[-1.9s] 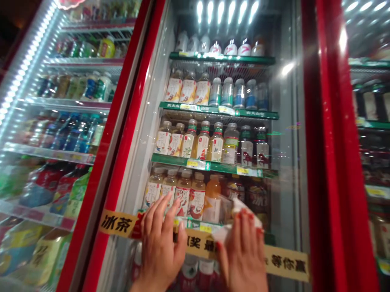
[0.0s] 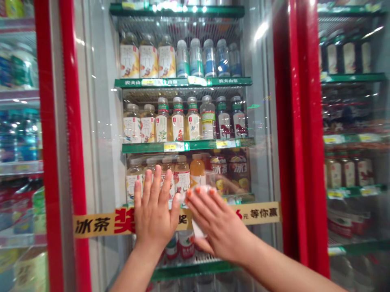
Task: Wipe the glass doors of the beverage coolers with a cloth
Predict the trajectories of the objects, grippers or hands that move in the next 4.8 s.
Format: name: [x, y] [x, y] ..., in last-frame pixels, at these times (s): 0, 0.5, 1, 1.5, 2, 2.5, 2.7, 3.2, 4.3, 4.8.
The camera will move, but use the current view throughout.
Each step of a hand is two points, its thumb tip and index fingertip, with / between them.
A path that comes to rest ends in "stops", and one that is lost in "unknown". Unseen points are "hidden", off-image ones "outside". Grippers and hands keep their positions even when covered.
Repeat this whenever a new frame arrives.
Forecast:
white wiping cloth: [200, 208] [211, 279] [231, 282] outside outside [226, 258] [219, 236] [151, 252] [154, 245] [193, 234]
left hand: [176, 194]/[170, 172] [174, 217]/[174, 197] [170, 258]/[172, 242] [162, 272]/[159, 254] [153, 289]/[145, 274] [152, 289]/[143, 273] [151, 290]/[142, 273] outside outside outside
right hand: [200, 224]/[199, 191] outside/[211, 262] outside/[225, 268] outside/[225, 288] outside unknown

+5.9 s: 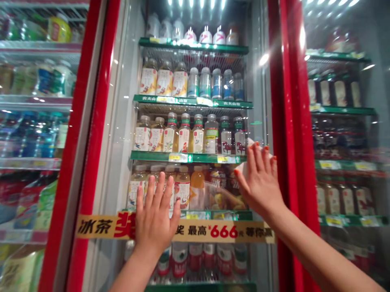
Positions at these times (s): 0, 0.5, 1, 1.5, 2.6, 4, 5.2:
white wiping cloth: [249, 159] [237, 139] [216, 151] [185, 144] hidden [201, 235] [248, 288]
left hand: [177, 202]/[172, 180] [177, 201]/[172, 179] [177, 201]/[172, 179] [149, 159]/[140, 133] [144, 165]/[110, 134] [180, 175]/[182, 152] [162, 277]/[163, 257]
right hand: [232, 181]/[243, 157] [229, 164]/[232, 140] [212, 163]/[210, 138] [187, 162]/[180, 140] [134, 155]/[122, 136] [199, 266]/[194, 238] outside/[244, 281]

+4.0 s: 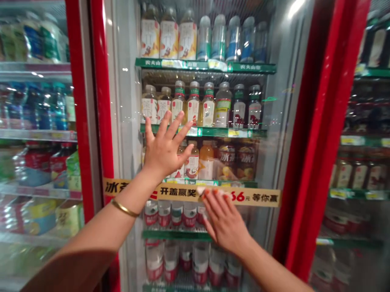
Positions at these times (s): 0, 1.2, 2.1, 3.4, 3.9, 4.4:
white wiping cloth: [211, 196] [249, 235] [250, 240] hidden [202, 278] [213, 284]
left hand: [191, 145]/[193, 121] [178, 224]/[179, 211] [173, 226]/[178, 212] [174, 229]/[176, 214] [175, 256]/[175, 244] [172, 267]/[171, 256]
right hand: [209, 219]/[205, 198] [234, 246]/[246, 230] [236, 249]/[249, 236] unknown

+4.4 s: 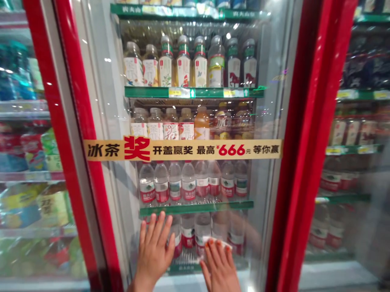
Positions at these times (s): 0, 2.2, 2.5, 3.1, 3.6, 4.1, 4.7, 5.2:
white wiping cloth: [216, 247] hidden hidden hidden hidden hidden hidden [195, 250]
left hand: [172, 235]/[169, 221] [228, 269]/[237, 254] [230, 280]/[233, 256] [230, 280]/[235, 258] [231, 281]/[234, 256] [231, 281]/[234, 257] [230, 280]/[236, 261] [164, 263]/[155, 253]

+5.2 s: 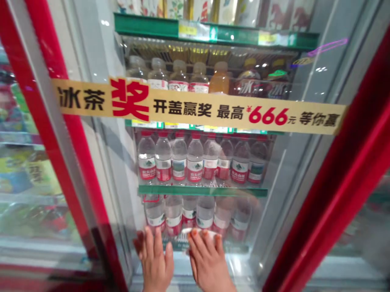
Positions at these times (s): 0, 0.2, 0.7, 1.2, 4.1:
white wiping cloth: [200, 235] [227, 204] [228, 189] [206, 191] [261, 162]
left hand: [165, 244]/[155, 235] [167, 242]/[159, 234] [164, 248]/[151, 237] [162, 249]/[152, 238] [188, 222]/[181, 200]
right hand: [207, 248]/[200, 231] [214, 220]/[206, 203] [215, 223]/[200, 206] [201, 219]/[192, 201] [239, 174]/[257, 146]

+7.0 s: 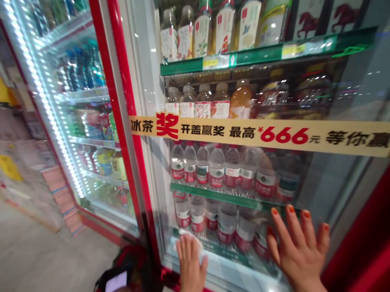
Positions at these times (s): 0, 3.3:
white wiping cloth: [189, 242] [198, 251]
right hand: [267, 226]/[274, 212] [238, 266]/[242, 260]

